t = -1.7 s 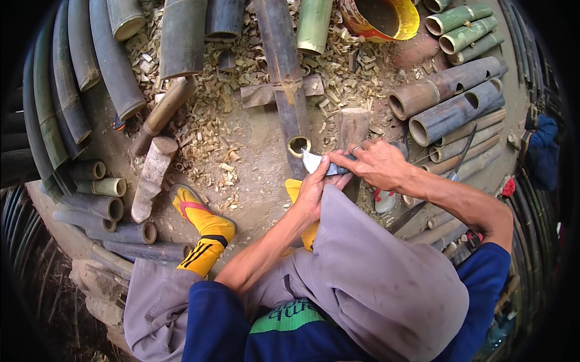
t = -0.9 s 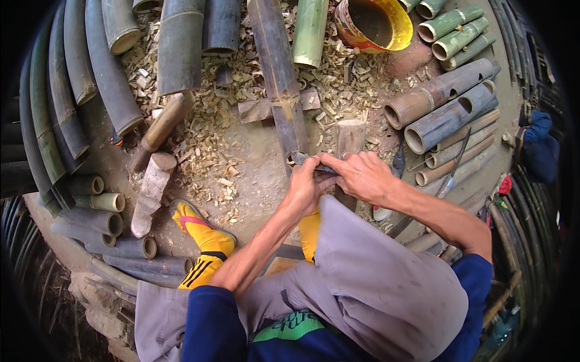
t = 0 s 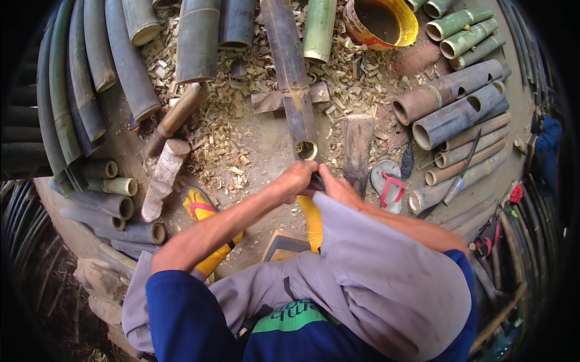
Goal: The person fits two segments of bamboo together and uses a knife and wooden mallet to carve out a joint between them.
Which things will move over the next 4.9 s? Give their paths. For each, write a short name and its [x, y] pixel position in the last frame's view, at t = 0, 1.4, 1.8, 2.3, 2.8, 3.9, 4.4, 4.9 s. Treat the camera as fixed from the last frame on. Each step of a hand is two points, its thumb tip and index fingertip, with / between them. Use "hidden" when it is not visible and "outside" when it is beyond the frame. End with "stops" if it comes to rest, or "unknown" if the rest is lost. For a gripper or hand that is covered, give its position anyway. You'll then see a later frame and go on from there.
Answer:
carving knife with dark wrapped handle: [316, 180] [339, 152] [322, 151] [273, 189] [266, 140] [267, 193] [272, 199] [268, 193]
left hand: [314, 164]/[321, 174] [310, 158]/[328, 146] [314, 185]/[303, 168] [270, 207]/[260, 196] [233, 138]/[235, 130] [243, 198]/[243, 185] [268, 217]/[261, 200] [266, 210]/[259, 198]
right hand: [319, 193]/[321, 174] [334, 161]/[324, 143] [331, 172]/[322, 145] [273, 192]/[265, 189] [269, 154]/[265, 132] [269, 195]/[254, 178] [282, 201]/[270, 195] [273, 191]/[263, 190]

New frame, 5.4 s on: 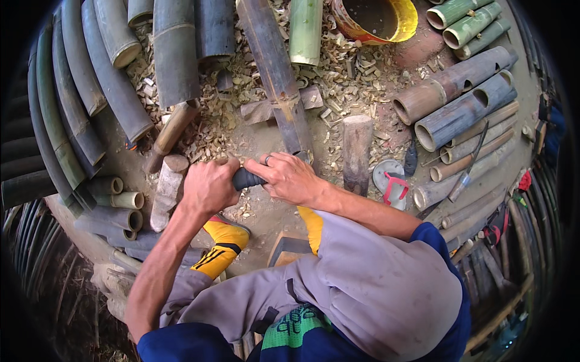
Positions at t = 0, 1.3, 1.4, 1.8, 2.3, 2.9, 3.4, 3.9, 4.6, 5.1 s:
carving knife with dark wrapped handle: [258, 175] [273, 203] [286, 209] [287, 210] [258, 167] [265, 195] [335, 189] [331, 165] [338, 167] [313, 189]
left hand: [232, 183]/[230, 172] [269, 222]/[264, 204] [287, 228]/[280, 212] [292, 225]/[282, 211] [228, 175]/[229, 164] [254, 216]/[247, 211] [334, 193]/[331, 185] [327, 158]/[339, 155] [334, 160]/[347, 158] [315, 181]/[320, 188]
right hand: [266, 179]/[250, 165] [283, 203]/[270, 198] [293, 209]/[281, 206] [290, 206]/[281, 205] [270, 175]/[253, 156] [277, 197]/[261, 181] [336, 203]/[336, 175] [351, 179]/[336, 153] [363, 171]/[338, 158] [318, 203]/[318, 185]

